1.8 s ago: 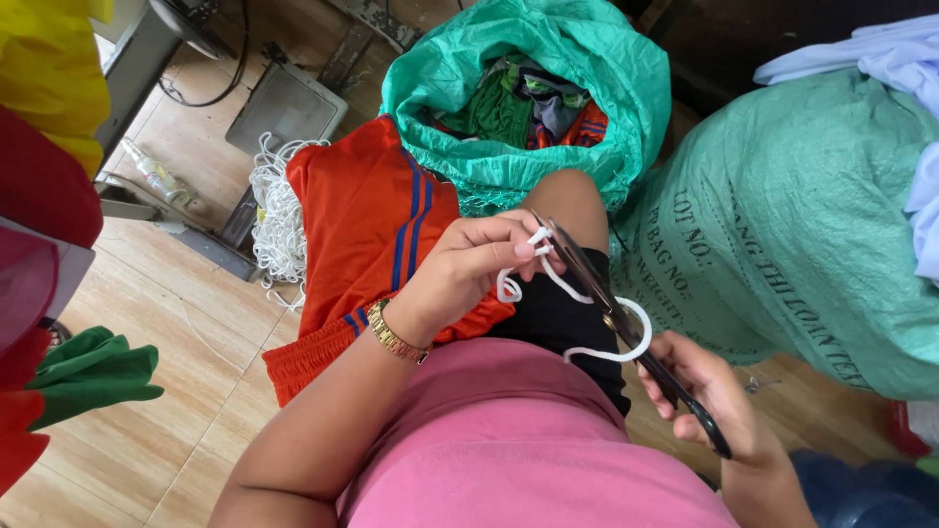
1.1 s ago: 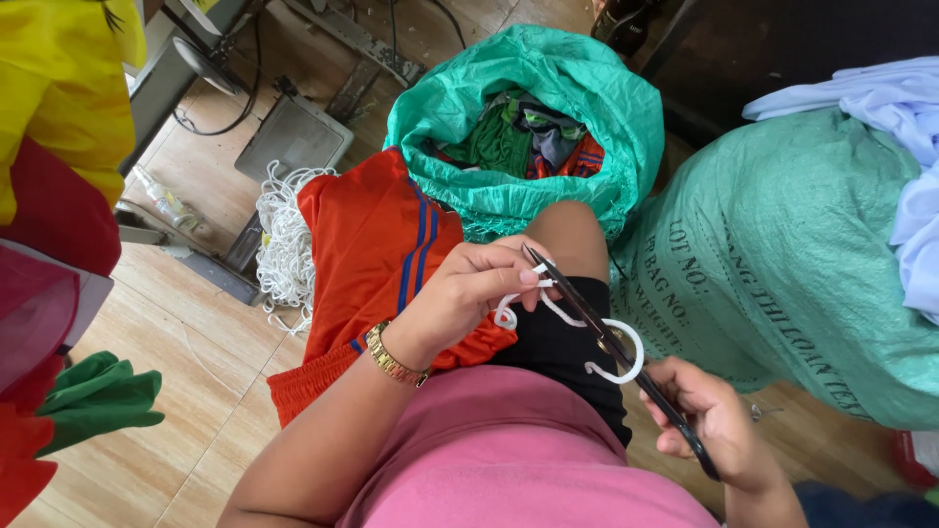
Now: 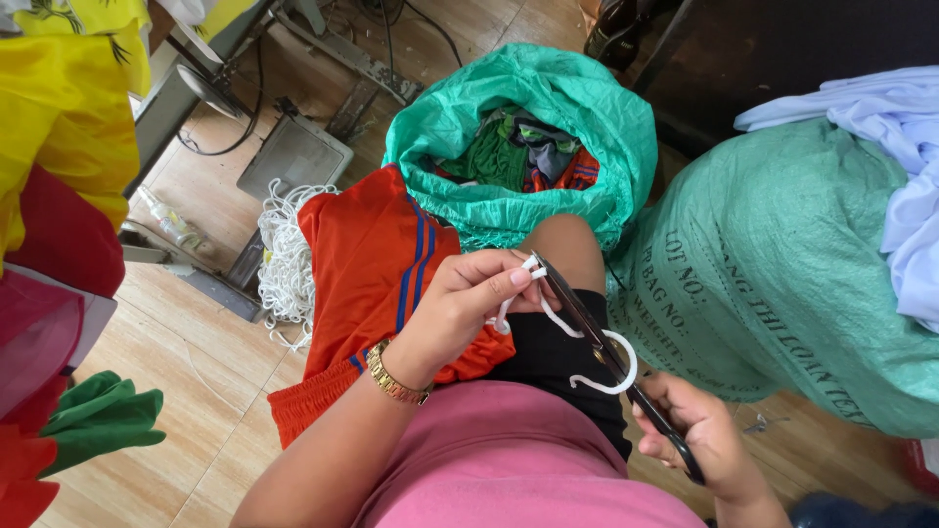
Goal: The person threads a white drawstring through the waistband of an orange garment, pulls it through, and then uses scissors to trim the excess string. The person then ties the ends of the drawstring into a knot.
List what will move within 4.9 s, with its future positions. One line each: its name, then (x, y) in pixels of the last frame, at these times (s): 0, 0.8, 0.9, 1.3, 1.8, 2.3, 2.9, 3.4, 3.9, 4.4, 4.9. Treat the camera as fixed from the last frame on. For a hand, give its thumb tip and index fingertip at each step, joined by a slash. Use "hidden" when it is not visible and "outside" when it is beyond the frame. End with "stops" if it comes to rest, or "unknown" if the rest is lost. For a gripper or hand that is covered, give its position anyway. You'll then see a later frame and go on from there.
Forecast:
black-handled scissors: (610, 358) (702, 322) (707, 325) (609, 341) (568, 348) (571, 370) stops
white drawstring: (514, 295) (531, 324) (532, 338) (529, 341) (515, 319) (518, 311) (545, 313) (463, 268) (399, 236) (379, 257) (415, 256)
orange shorts with blue stripes: (376, 287) (376, 287) (376, 287) (376, 287) (376, 287) (376, 287) (376, 287) (402, 325) (394, 314) (392, 320) (340, 302)
short white cord offcut: (625, 346) (665, 318) (666, 332) (606, 333) (578, 314) (559, 331) stops
left hand: (528, 274)/(538, 299) (550, 301)/(552, 314) (552, 317)/(549, 335) (549, 323)/(548, 341) (523, 293)/(531, 303) (524, 318)/(534, 330) (553, 316)/(554, 318) (496, 206)/(487, 221) (393, 137)/(367, 156) (386, 171)/(329, 200) (428, 209)/(383, 241)
right hand: (637, 444)/(636, 408) (756, 367)/(684, 371) (755, 361)/(690, 372) (590, 384)/(604, 376) (575, 392)/(584, 366) (581, 354)/(583, 337) (552, 307)/(548, 301) (439, 332)/(443, 301) (439, 336)/(434, 330) (449, 360)/(458, 357) (412, 283)/(422, 249)

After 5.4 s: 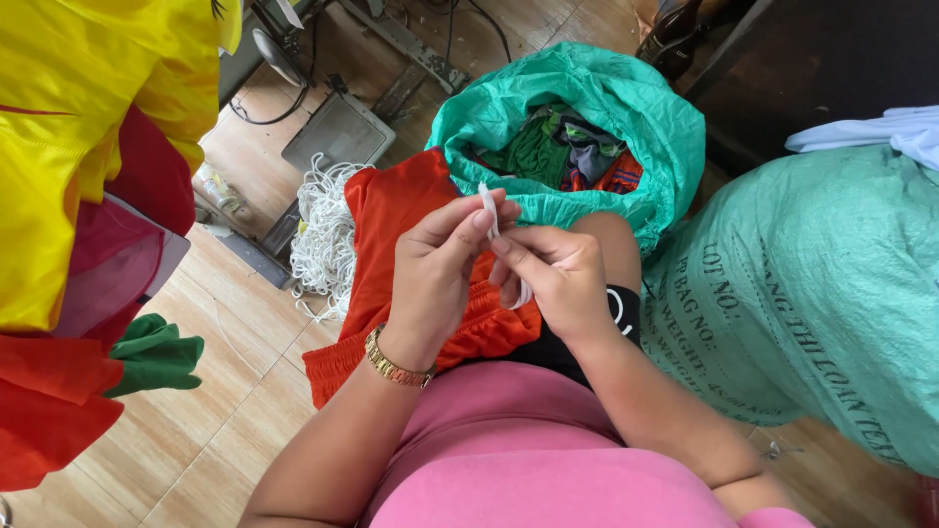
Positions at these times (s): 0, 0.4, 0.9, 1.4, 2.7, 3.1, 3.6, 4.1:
white drawstring: (496, 238) (500, 246) (560, 240) (561, 240) (589, 221) (531, 233) (514, 252) (484, 277)
orange shorts with blue stripes: (399, 264) (399, 264) (399, 264) (401, 256) (422, 248) (410, 251) (392, 251) (392, 251)
left hand: (489, 211)/(494, 191) (504, 218)/(500, 204) (569, 251)/(566, 233) (604, 197)/(590, 196) (596, 239)/(592, 230) (556, 219)/(548, 206) (507, 209)/(502, 213) (470, 294)/(480, 292)
right hand: (495, 240)/(489, 249) (503, 246)/(506, 235) (556, 225)/(560, 217) (489, 311)/(509, 295) (603, 209)/(596, 207) (460, 309)/(468, 275) (506, 302)/(535, 239) (494, 284)/(489, 273)

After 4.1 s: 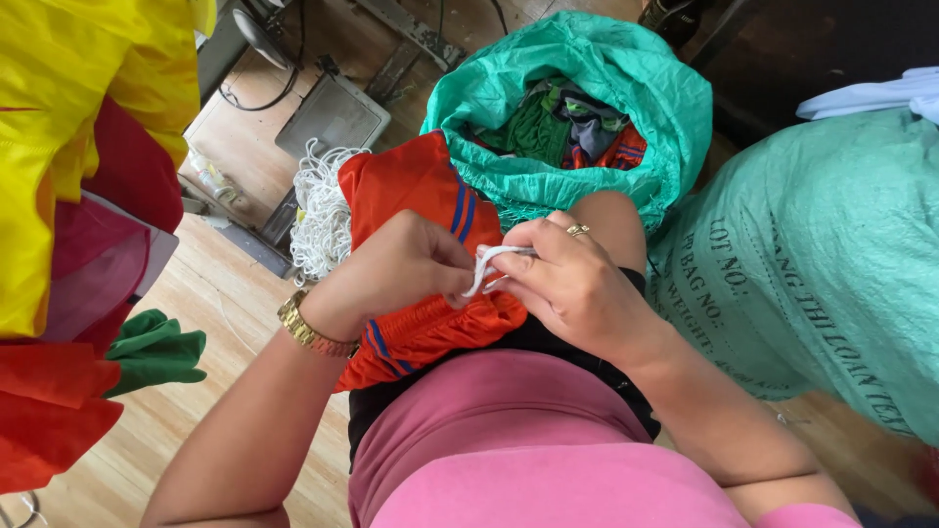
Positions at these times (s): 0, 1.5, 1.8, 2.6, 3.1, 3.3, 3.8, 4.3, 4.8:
white drawstring: (484, 267) (502, 282) (515, 262) (516, 272) (520, 281) (523, 288) (521, 281) (518, 286) (520, 289)
left hand: (470, 285)/(481, 282) (513, 314)/(504, 303) (502, 267)/(500, 267) (494, 269)/(491, 270) (498, 281)/(504, 280) (502, 280)/(510, 287) (512, 286)/(512, 280) (510, 288)/(510, 290) (511, 290)/(503, 291)
right hand: (494, 275)/(489, 263) (507, 284)/(509, 287) (511, 267)/(516, 271) (499, 281)/(502, 249) (520, 277)/(511, 271) (518, 279)/(514, 280) (515, 277)/(521, 274) (513, 289)/(515, 278) (531, 286)/(520, 285)

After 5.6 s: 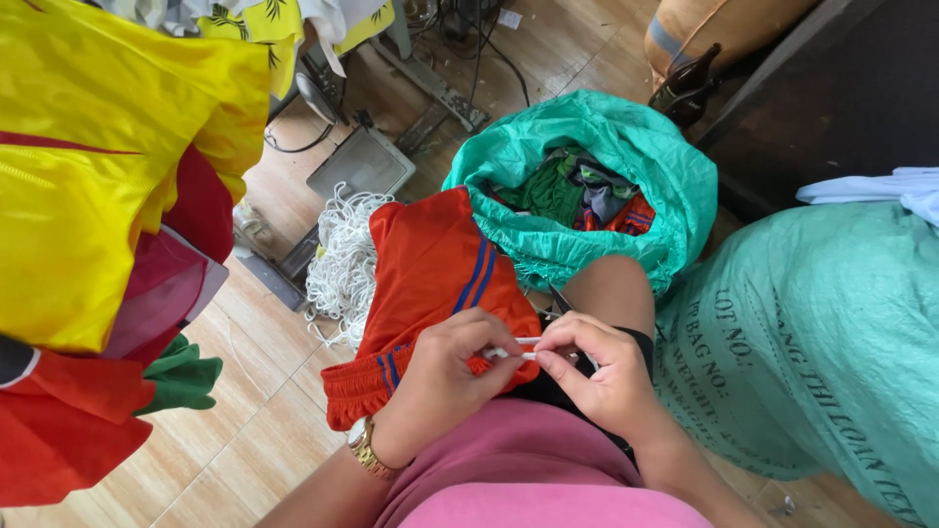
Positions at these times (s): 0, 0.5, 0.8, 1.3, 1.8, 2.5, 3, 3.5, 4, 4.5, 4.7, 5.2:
white drawstring: (521, 349) (540, 348) (526, 323) (542, 326) (510, 308) (499, 309) (500, 314) (483, 309) (500, 311) (512, 294) (548, 282) (549, 286)
left hand: (523, 358)/(520, 358) (519, 368)/(512, 365) (506, 336)/(499, 319) (535, 345)/(542, 345) (502, 342)/(497, 361) (481, 312)/(485, 309) (492, 328)/(488, 350) (463, 293)/(465, 324) (461, 319)/(480, 352) (497, 281)/(507, 289) (529, 283)/(538, 285) (556, 303)/(545, 310)
right hand: (537, 353)/(540, 355) (559, 320)/(582, 300) (541, 318)/(543, 302) (529, 280)/(539, 263) (515, 221)/(520, 208) (478, 267)/(496, 273) (488, 201)/(488, 197) (466, 227)/(464, 215) (486, 211)/(486, 200) (521, 236)/(499, 232) (562, 211)/(558, 205) (555, 210)/(563, 205)

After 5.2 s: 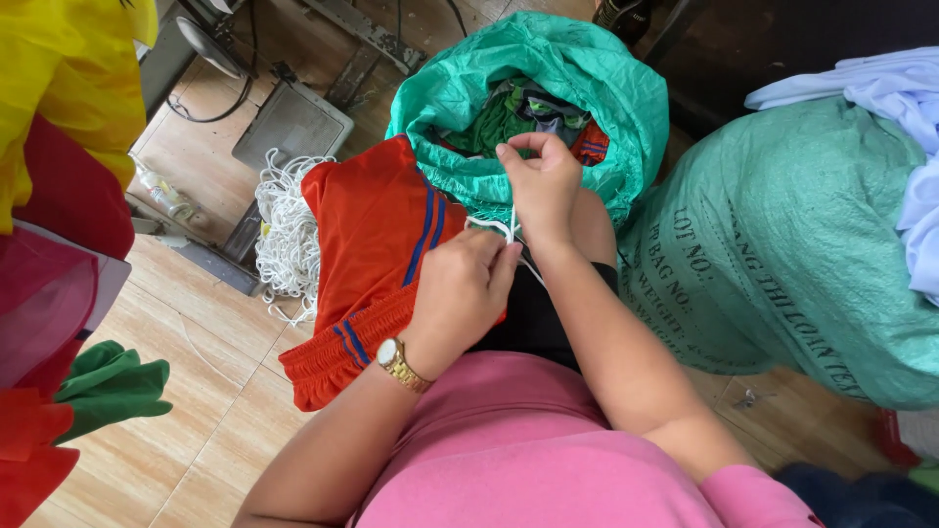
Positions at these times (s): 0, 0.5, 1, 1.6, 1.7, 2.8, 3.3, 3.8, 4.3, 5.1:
white drawstring: (508, 230) (497, 258) (500, 248) (499, 234) (502, 232) (492, 231) (488, 228) (490, 226) (482, 244) (489, 230)
left hand: (516, 248)/(506, 256) (468, 225)/(467, 239) (477, 217)/(473, 223) (465, 225)/(461, 219) (474, 227)/(462, 225) (474, 230)/(455, 230) (474, 231)/(477, 224) (480, 234)/(470, 241) (471, 243)/(456, 261) (482, 248)/(466, 250)
right hand: (505, 147)/(512, 140) (465, 183)/(454, 198) (478, 177)/(474, 201) (489, 169)/(493, 132) (496, 145)/(505, 123) (484, 129)/(487, 127) (482, 127)/(484, 115) (488, 124)/(491, 121) (468, 150)/(463, 140) (480, 137)/(476, 132)

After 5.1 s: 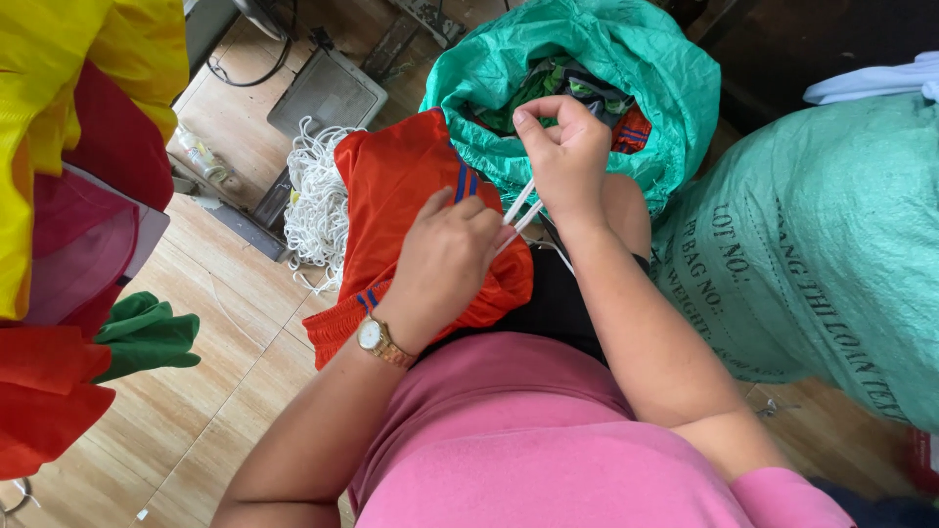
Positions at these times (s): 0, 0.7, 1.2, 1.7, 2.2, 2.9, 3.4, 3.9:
white drawstring: (521, 214) (514, 226) (522, 238) (541, 268) (532, 238) (520, 230) stops
left hand: (512, 232)/(496, 234) (498, 237)/(484, 249) (518, 254)/(508, 264) (542, 276)/(531, 276) (518, 240)/(503, 247) (488, 241)/(477, 249) (480, 248)/(474, 255) (485, 254)/(474, 266)
right hand: (520, 118)/(516, 112) (506, 136)/(498, 124) (490, 188)/(476, 186) (493, 218)/(496, 234) (529, 170)/(516, 158) (533, 161)/(530, 136) (502, 183)/(501, 155) (516, 178)/(515, 155)

